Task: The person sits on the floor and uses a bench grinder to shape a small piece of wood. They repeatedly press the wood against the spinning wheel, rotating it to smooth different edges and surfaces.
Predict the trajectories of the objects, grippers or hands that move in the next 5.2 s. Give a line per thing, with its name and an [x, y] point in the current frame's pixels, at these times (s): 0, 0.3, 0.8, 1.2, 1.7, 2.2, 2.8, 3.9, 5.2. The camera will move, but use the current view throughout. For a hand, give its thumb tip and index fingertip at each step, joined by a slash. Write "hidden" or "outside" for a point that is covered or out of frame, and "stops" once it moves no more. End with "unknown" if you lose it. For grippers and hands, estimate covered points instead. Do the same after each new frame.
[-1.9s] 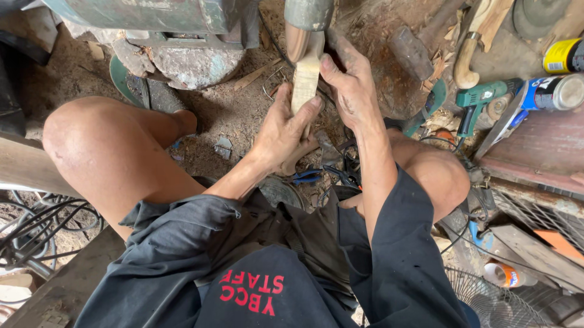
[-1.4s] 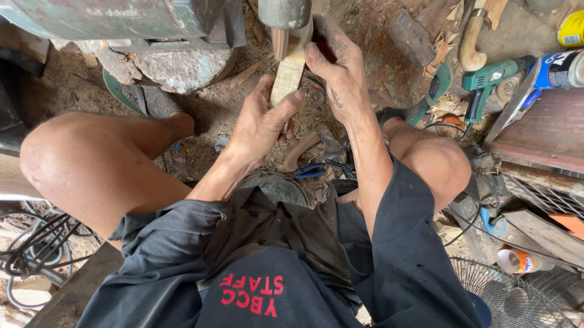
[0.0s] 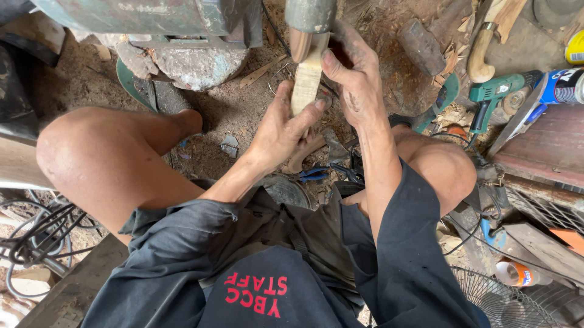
pale curved wooden handle blank: [308, 73] [305, 73] [311, 74] [309, 75] [321, 85] [315, 80] [313, 82] [322, 83] [317, 68]
left hand: [321, 105]/[309, 89] [313, 102]/[301, 84] [324, 109]/[310, 88] [326, 114]/[312, 92] [332, 122]/[313, 100] [330, 113]/[315, 94] [328, 110]/[314, 88] [324, 123]/[305, 99] [287, 100]/[297, 64]
right hand: [324, 57]/[324, 19] [321, 56]/[325, 24] [320, 60]/[324, 18] [315, 70]/[319, 27] [334, 89]/[332, 47] [323, 81]/[321, 40] [316, 71]/[315, 35] [341, 91]/[338, 46] [313, 94]/[328, 38]

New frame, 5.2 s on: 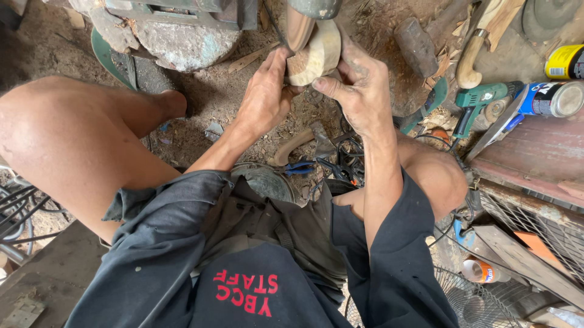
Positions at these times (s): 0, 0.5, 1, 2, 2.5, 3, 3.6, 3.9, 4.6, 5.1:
pale curved wooden handle blank: [316, 56] [313, 59] [316, 65] [296, 93] [337, 64] [321, 52] [331, 60] [329, 58] [323, 38] [315, 36]
left hand: [280, 88]/[294, 50] [318, 101]/[316, 69] [329, 119]/[330, 93] [278, 83]/[294, 79] [296, 78]/[311, 79] [296, 71]/[303, 64] [314, 109]/[301, 89] [312, 106]/[300, 79] [332, 70]/[322, 47] [328, 68]/[317, 44]
right hand: [311, 83]/[330, 24] [314, 78]/[323, 26] [332, 51]/[326, 20] [338, 95]/[329, 92] [344, 45]/[348, 19] [372, 10]/outside [384, 25]/[339, 22] [384, 30]/[342, 16] [348, 0]/outside outside

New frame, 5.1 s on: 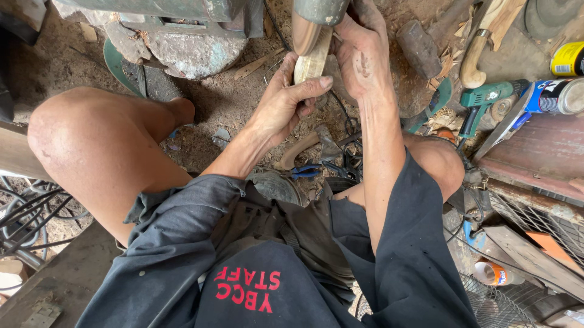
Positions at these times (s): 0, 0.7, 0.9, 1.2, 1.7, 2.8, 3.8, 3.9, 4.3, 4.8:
pale curved wooden handle blank: [315, 53] [312, 77] [312, 76] [314, 82] [315, 74] [313, 77] [315, 60] [315, 60] [312, 68] [320, 66]
left hand: [328, 83]/[317, 60] [326, 115]/[314, 85] [324, 126]/[316, 88] [325, 137]/[312, 92] [328, 124]/[319, 89] [330, 126]/[312, 94] [334, 94]/[316, 57] [333, 98]/[317, 63] [328, 104]/[316, 79] [332, 111]/[315, 75]
right hand: [338, 16]/outside [321, 54]/[326, 4] [322, 67]/[331, 11] [323, 78]/[329, 24] [325, 60]/[332, 5] [327, 71]/[334, 19] [337, 32]/outside [335, 36]/outside [328, 48]/[327, 11] [338, 52]/[340, 10]

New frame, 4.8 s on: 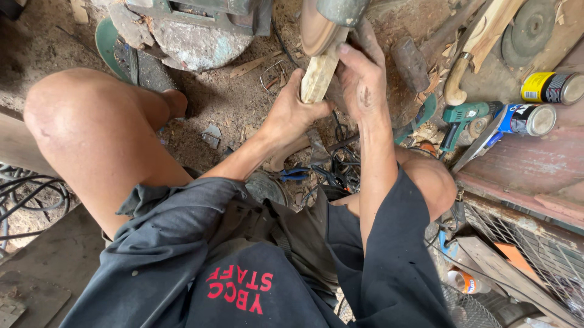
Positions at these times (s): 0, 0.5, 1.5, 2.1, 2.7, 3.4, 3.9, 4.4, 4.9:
pale curved wooden handle blank: [323, 66] [322, 54] [313, 65] [312, 69] [319, 90] [315, 76] [316, 76] [317, 68] [314, 73]
left hand: [331, 110]/[316, 75] [343, 74]/[323, 44] [329, 98]/[311, 68] [325, 113]/[308, 86] [328, 135]/[314, 106] [333, 115]/[317, 91] [331, 124]/[315, 98] [332, 104]/[316, 71] [329, 113]/[316, 87]
right hand: [343, 53]/[346, 13] [350, 18]/outside [332, 44]/[335, 9] [326, 61]/[334, 14] [336, 83]/[336, 50] [332, 56]/[326, 32] [331, 66]/[327, 39] [338, 40]/[332, 19] [332, 51]/[326, 30]

